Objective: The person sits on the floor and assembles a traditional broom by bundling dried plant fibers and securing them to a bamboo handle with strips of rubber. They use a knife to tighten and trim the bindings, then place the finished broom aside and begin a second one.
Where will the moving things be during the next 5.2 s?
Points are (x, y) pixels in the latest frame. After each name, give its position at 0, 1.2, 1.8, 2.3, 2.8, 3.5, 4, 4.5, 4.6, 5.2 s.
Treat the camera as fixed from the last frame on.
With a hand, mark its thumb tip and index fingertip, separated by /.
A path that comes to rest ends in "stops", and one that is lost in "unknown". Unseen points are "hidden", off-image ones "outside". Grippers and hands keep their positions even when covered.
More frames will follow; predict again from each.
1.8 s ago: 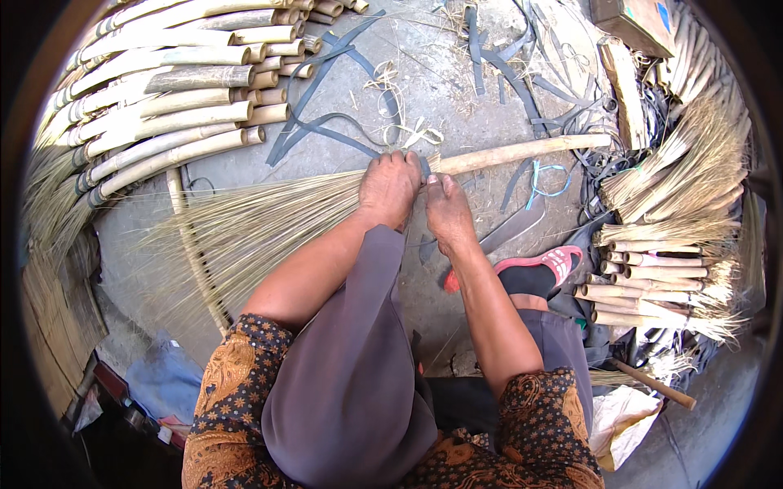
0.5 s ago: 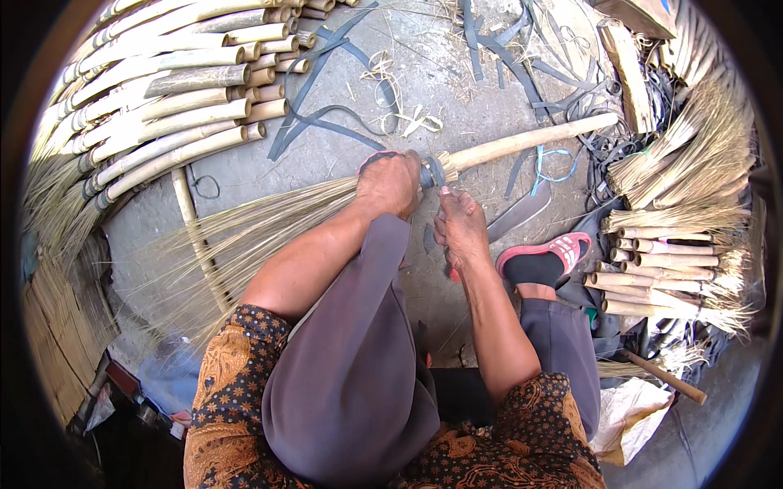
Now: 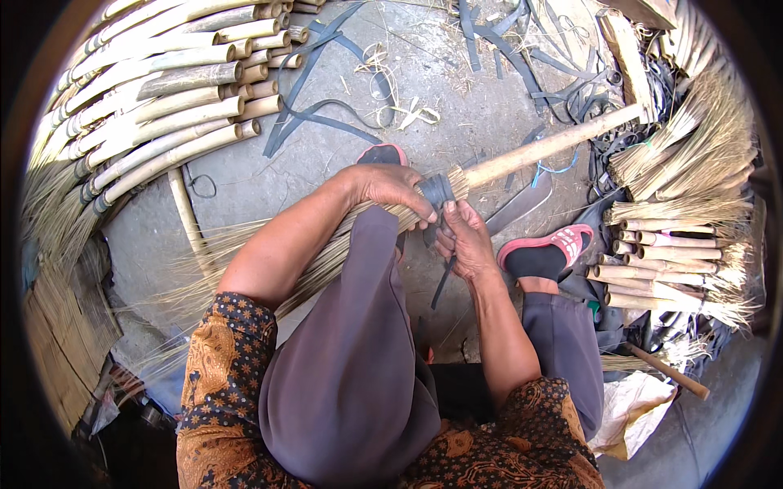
straw broom with bamboo handle: (406, 204) (402, 171) (407, 181) (409, 181) (406, 183) stops
dark rubber strip: (439, 208) (441, 201) (437, 170) (440, 171) (436, 171) (435, 169) (433, 170) (431, 169) (434, 167) (428, 169)
left hand: (434, 226)/(430, 206) (435, 171)/(406, 162) (449, 189)/(426, 180) (450, 194)/(422, 180) (443, 184)/(415, 170) (437, 182)/(415, 161) (431, 192)/(412, 158) (405, 206)/(397, 170) (406, 206)/(399, 173) (412, 204)/(403, 174)
right hand: (448, 198)/(443, 207) (470, 279)/(469, 301) (460, 190)/(461, 179) (451, 154)/(451, 146) (445, 190)/(451, 189) (439, 193)/(453, 185) (440, 195)/(449, 188) (427, 196)/(420, 207) (433, 191)/(422, 204) (420, 169)/(422, 150)

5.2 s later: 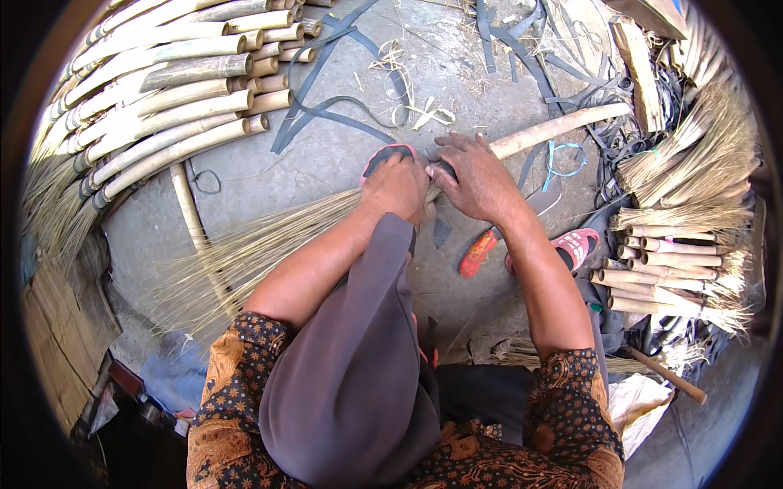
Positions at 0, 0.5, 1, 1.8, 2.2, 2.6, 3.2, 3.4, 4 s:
straw broom with bamboo handle: (414, 182) (426, 191) (432, 210) (431, 168) (431, 171) (429, 167) (424, 169) (420, 168) (414, 170)
dark rubber strip: (442, 171) (456, 181) (465, 201) (457, 158) (458, 162) (456, 158) (450, 160) (447, 159) (439, 161)
machete with orange-red handle: (502, 227) (502, 227) (502, 227) (542, 232) (559, 198) (515, 200) (547, 195) (516, 196) (495, 203)
left hand: (424, 206)/(415, 175) (428, 215)/(427, 192) (428, 245)/(437, 223) (422, 200)/(410, 153) (422, 201)/(406, 161) (421, 194)/(407, 160) (412, 195)/(401, 157) stops
right hand: (435, 170)/(436, 151) (469, 232)/(463, 220) (564, 185)/(564, 182) (500, 232)/(497, 235) (531, 212)/(528, 221) (513, 210)/(510, 220) (513, 209)/(514, 219) (502, 214)/(508, 220) (486, 224)/(490, 230)

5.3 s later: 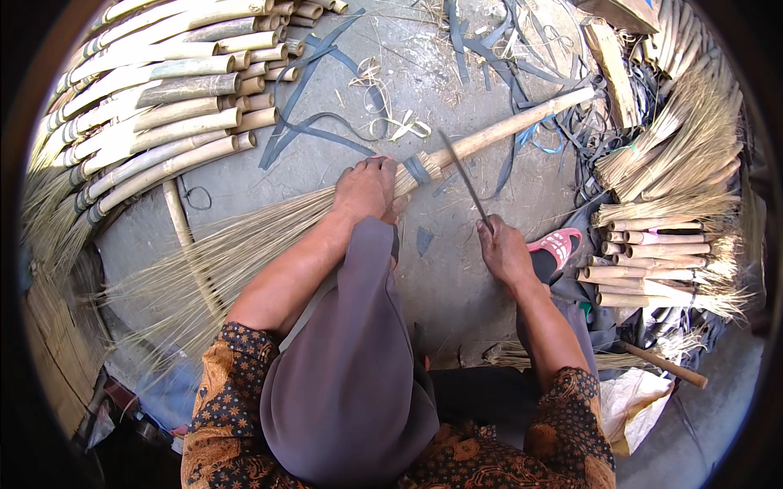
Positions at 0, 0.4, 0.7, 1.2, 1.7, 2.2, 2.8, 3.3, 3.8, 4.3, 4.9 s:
straw broom with bamboo handle: (394, 181) (385, 182) (385, 184) (385, 186) (376, 184) (382, 184) (381, 180) (392, 180) (401, 181) stops
dark rubber strip: (417, 170) (408, 170) (408, 171) (407, 174) (397, 177) (404, 175) (403, 167) (416, 168) (427, 168) stops
machete with orange-red handle: (471, 193) (448, 202) (452, 209) (474, 195) (456, 195) (461, 198) (474, 218) (479, 214) stops
dark rubber strip: hidden hidden hidden hidden hidden hidden hidden (578, 197) (529, 187) (441, 174) (420, 206)
left hand: (391, 197)/(384, 167) (391, 198)/(378, 170) (396, 197)/(383, 163) (398, 201)/(385, 166) (396, 197)/(382, 163) (414, 199)/(397, 165) (384, 209)/(369, 163) (393, 205)/(384, 165) (403, 211)/(381, 170) (392, 209)/(374, 173) (387, 199)/(373, 167)
right hand: (479, 224)/(485, 228) (463, 229)/(470, 232) (466, 229)/(472, 233) (466, 226)/(473, 231) (457, 232)/(466, 234) (461, 233)/(467, 235) (471, 229)/(482, 223) (573, 199)/(578, 205) (527, 196)/(530, 192) (451, 195)/(438, 189) (436, 230)/(426, 240)

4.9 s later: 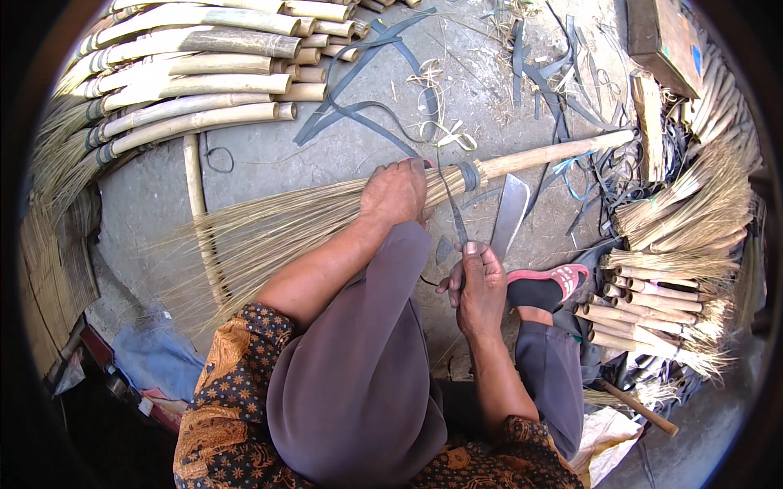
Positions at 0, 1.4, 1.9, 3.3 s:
straw broom with bamboo handle: (437, 185) (453, 215) (451, 209) (446, 189)
dark rubber strip: (469, 176) (496, 209) hidden (481, 185)
dark rubber strip: (458, 218) (453, 212) (451, 194) (452, 223)
left hand: (419, 202)/(411, 167) (444, 245)/(447, 218) (439, 238)/(424, 198) (426, 206)/(427, 177)
right hand: (469, 244)/(456, 252) (473, 212)/(480, 209) (456, 173)/(453, 198) (455, 245)/(447, 257)

